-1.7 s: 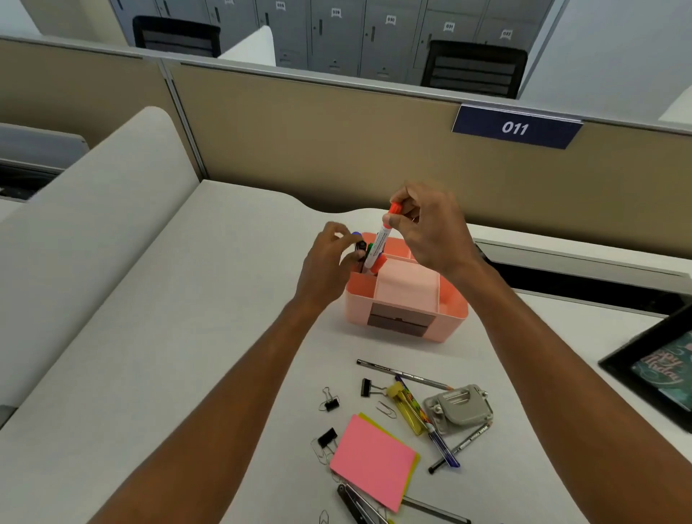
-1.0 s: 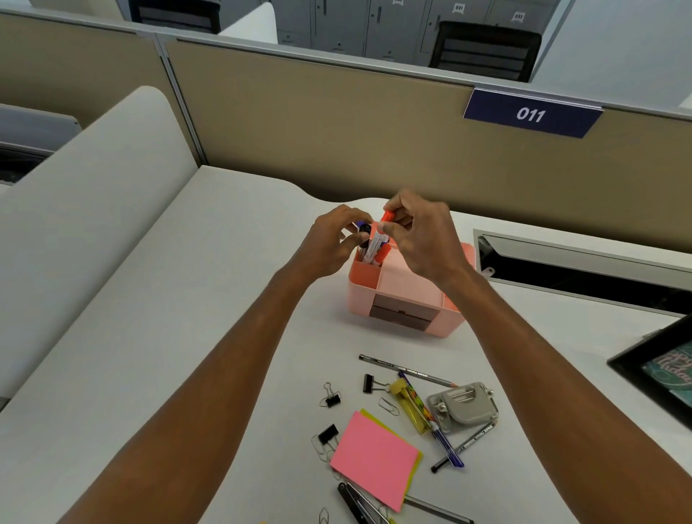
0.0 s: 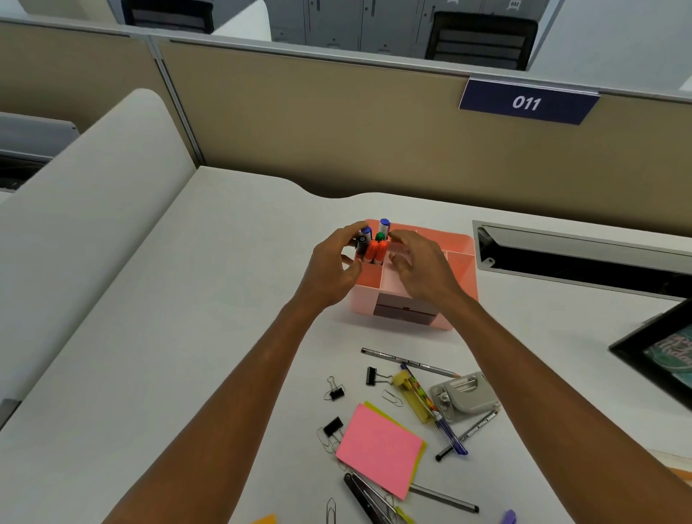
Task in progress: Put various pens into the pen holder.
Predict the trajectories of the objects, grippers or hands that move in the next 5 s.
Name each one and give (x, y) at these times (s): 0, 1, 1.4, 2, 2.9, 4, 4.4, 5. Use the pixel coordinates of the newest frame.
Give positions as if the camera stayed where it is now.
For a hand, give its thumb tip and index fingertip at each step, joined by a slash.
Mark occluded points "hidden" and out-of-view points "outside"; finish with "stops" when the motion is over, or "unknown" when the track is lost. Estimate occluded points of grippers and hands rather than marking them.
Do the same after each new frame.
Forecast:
gray striped pencil: (467, 434) (467, 434) (467, 434) (467, 434) (467, 434) (344, 284) (365, 261) hidden
gray striped pencil: (436, 496) (436, 496) (436, 496) (436, 496) (448, 516) (546, 340) (506, 311) (437, 258)
left hand: (361, 260)/(362, 222) (351, 269)/(348, 259) (353, 274)/(356, 270) (337, 285)/(338, 286) (449, 446)/(452, 436) (351, 292)/(338, 269) (369, 260)/(365, 250) (364, 298)/(368, 291)
right hand: (392, 253)/(391, 230) (478, 284)/(473, 294) (469, 292)/(463, 307) (519, 294)/(510, 300) outside/(470, 523) (567, 371)/(520, 357) (467, 320)/(464, 310) (427, 257)/(423, 259)

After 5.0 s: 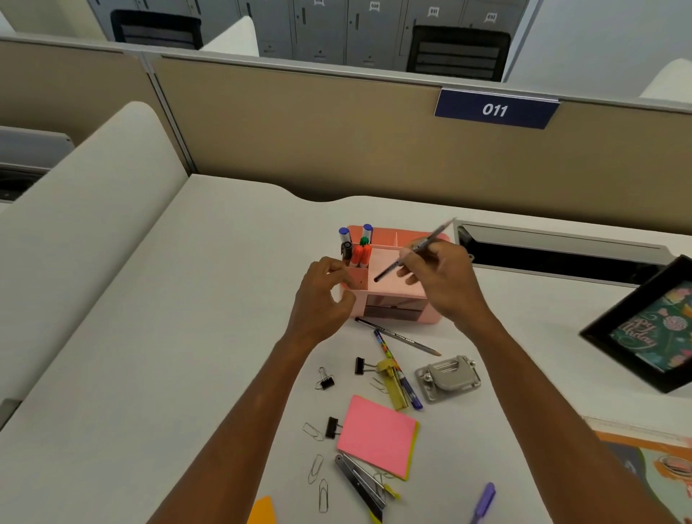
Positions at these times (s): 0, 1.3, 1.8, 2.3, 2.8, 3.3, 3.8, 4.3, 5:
gray striped pencil: (398, 336) (421, 328) (317, 237) (352, 271) hidden hidden hidden hidden hidden
gray striped pencil: (414, 251) (372, 284) stops
multicolored pen with blue cap: (398, 370) (398, 370) (398, 370) (398, 370) (406, 370) (401, 375) (414, 411) stops
gray metal hole punch: (448, 377) (448, 377) (448, 377) (448, 377) (448, 377) (448, 377) (447, 379) (442, 379) (459, 392)
left hand: (350, 291)/(354, 285) (394, 343)/(416, 323) (315, 230)/(305, 226) (357, 272)/(350, 268) (361, 290)/(348, 276) (353, 287)/(346, 274) (374, 340)/(376, 329) (417, 321)/(419, 289) (421, 303)/(423, 272)
right hand: (404, 250)/(402, 253) (478, 297)/(470, 298) (494, 332)/(483, 332) (464, 352)/(455, 352) (415, 384)/(417, 383) (409, 388)/(414, 390) (457, 377)/(463, 391) (440, 369)/(470, 372) (462, 384)/(484, 380)

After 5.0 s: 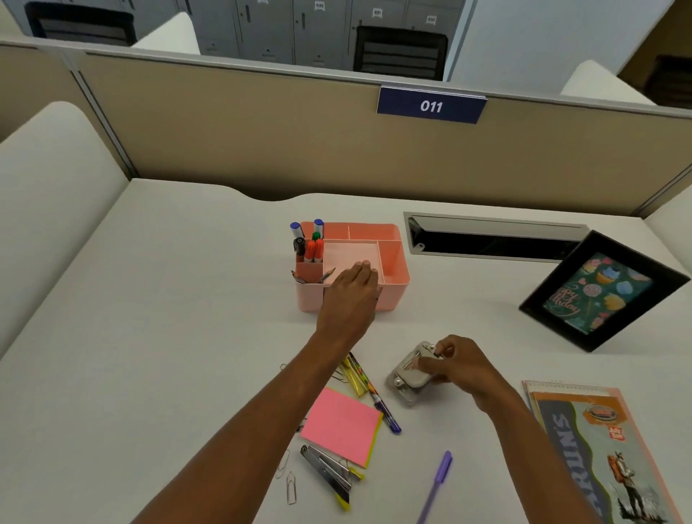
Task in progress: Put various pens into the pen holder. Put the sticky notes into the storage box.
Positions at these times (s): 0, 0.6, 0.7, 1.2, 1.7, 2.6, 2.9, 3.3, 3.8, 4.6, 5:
multicolored pen with blue cap: (374, 393) (374, 393) (374, 393) (374, 393) (374, 393) (385, 399) (388, 409) (375, 293) (390, 207) (395, 248) (398, 265)
gray metal hole punch: (415, 372) (406, 248) (407, 252) (401, 262) (395, 271) stops
purple pen: (435, 488) (435, 488) (435, 488) (435, 488) (435, 488) (461, 449) (456, 368) (426, 218) (406, 247) (406, 262) (406, 268)
left hand: (374, 292)/(375, 262) (368, 298)/(373, 264) (369, 297)/(373, 263) (373, 298)/(375, 264) (373, 296)/(375, 265) (384, 435)/(402, 415) (391, 414)/(397, 415) (384, 279)/(383, 243) (391, 191)/(388, 169) (405, 249)/(404, 250) (401, 271)/(409, 249)
right hand: (416, 364)/(436, 358) (397, 228)/(424, 216) (397, 236)/(421, 220) (378, 257)/(397, 247) (414, 267)/(414, 264) (454, 399)/(457, 403) (465, 326)/(465, 321) (438, 203)/(437, 198) (408, 239)/(408, 237) (414, 243)/(411, 246) (404, 326)/(405, 341)

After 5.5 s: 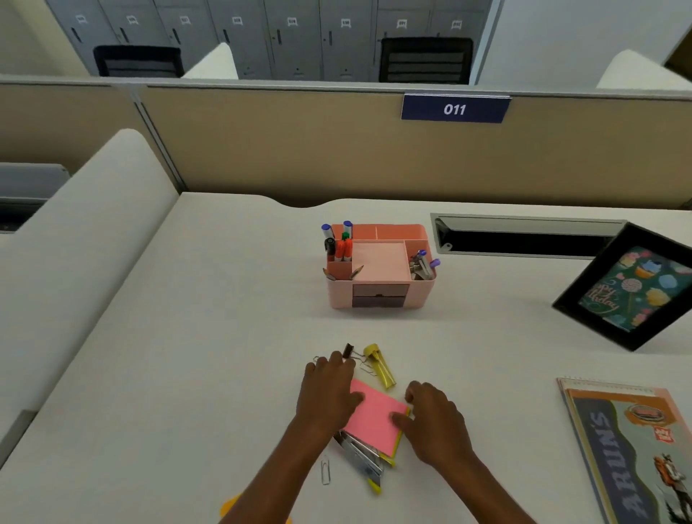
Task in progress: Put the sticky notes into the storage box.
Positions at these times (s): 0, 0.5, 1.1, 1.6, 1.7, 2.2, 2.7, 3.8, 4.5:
pink sticky notes: (374, 416) (384, 391) (483, 268) (407, 225) (404, 231) (401, 233) stops
yellow sticky notes: hidden (375, 431) (376, 419) (377, 425) (376, 422) (376, 232) (424, 181) (396, 230) hidden
orange sticky notes: (230, 508) (230, 508) (230, 508) hidden hidden hidden hidden (264, 504) (357, 209)
left hand: (363, 385)/(353, 359) (355, 382)/(360, 381) (374, 400)/(355, 372) (367, 396)/(364, 391) (367, 402)/(363, 398) (350, 233)/(351, 220) (389, 184)/(387, 175) (272, 495)/(275, 447) (343, 210)/(349, 192)
right hand: (390, 407)/(404, 399) (394, 409)/(408, 401) (509, 283)/(501, 274) (424, 213)/(419, 209) (418, 224)/(412, 221) (415, 208)/(413, 228) (451, 179)/(443, 180) (413, 231)/(414, 231) (421, 217)/(421, 218)

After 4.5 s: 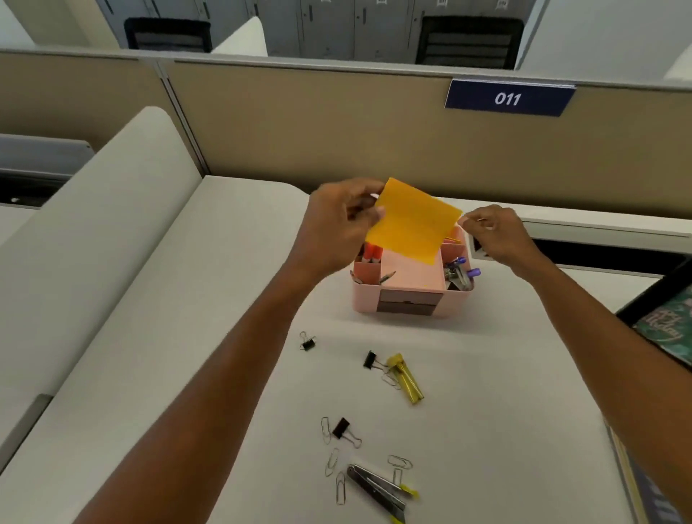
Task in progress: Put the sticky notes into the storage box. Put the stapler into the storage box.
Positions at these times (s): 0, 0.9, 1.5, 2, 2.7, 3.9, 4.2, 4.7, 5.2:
orange sticky notes: (412, 220) (455, 220) (452, 233) stops
yellow glue tube: (405, 378) (405, 378) (405, 378) (400, 369) (430, 231) (415, 248) stops
metal stapler with yellow tips: (381, 492) (381, 492) (381, 492) (381, 492) (381, 492) (378, 491) (388, 475) (452, 221) (407, 215)
left hand: (382, 211)/(390, 191) (448, 199)/(462, 197) (434, 224)/(435, 214) (342, 369)/(353, 356) (377, 291)/(356, 261) (362, 312)/(361, 302) (365, 320)/(364, 287) (371, 308)/(367, 283) (370, 303)/(365, 282)
right hand: (462, 220)/(461, 221) (525, 218)/(517, 215) (513, 257)/(501, 253) (392, 369)/(403, 348) (425, 237)/(419, 216) (384, 517)/(385, 464) (392, 487)/(390, 459) (457, 228)/(459, 211) (401, 231)/(401, 209)

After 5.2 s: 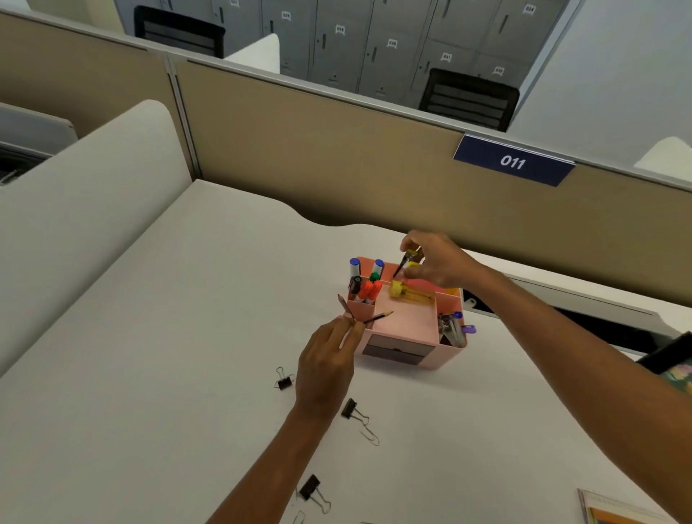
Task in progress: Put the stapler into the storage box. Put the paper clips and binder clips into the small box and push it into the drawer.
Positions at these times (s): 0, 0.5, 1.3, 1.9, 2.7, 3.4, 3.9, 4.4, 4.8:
metal stapler with yellow tips: (408, 259) (401, 265) (396, 276) stops
small translucent drawer box: (396, 350) (396, 350) (396, 350) (396, 350) (396, 350) (410, 355) (412, 374) (446, 435) (469, 502)
left hand: (358, 347)/(357, 323) (358, 347)/(356, 324) (360, 348)/(356, 327) (338, 363)/(344, 336) (386, 394)/(407, 366) (403, 353)/(426, 331) (406, 349)/(424, 325) (405, 353)/(423, 330) (342, 410)/(353, 393)
right hand: (399, 275)/(401, 251) (399, 276)/(393, 258) (396, 279)/(399, 274) (449, 237)/(444, 227) (409, 373)/(397, 369) (392, 367)/(385, 352) (405, 371)/(391, 382) (457, 454)/(437, 466) outside

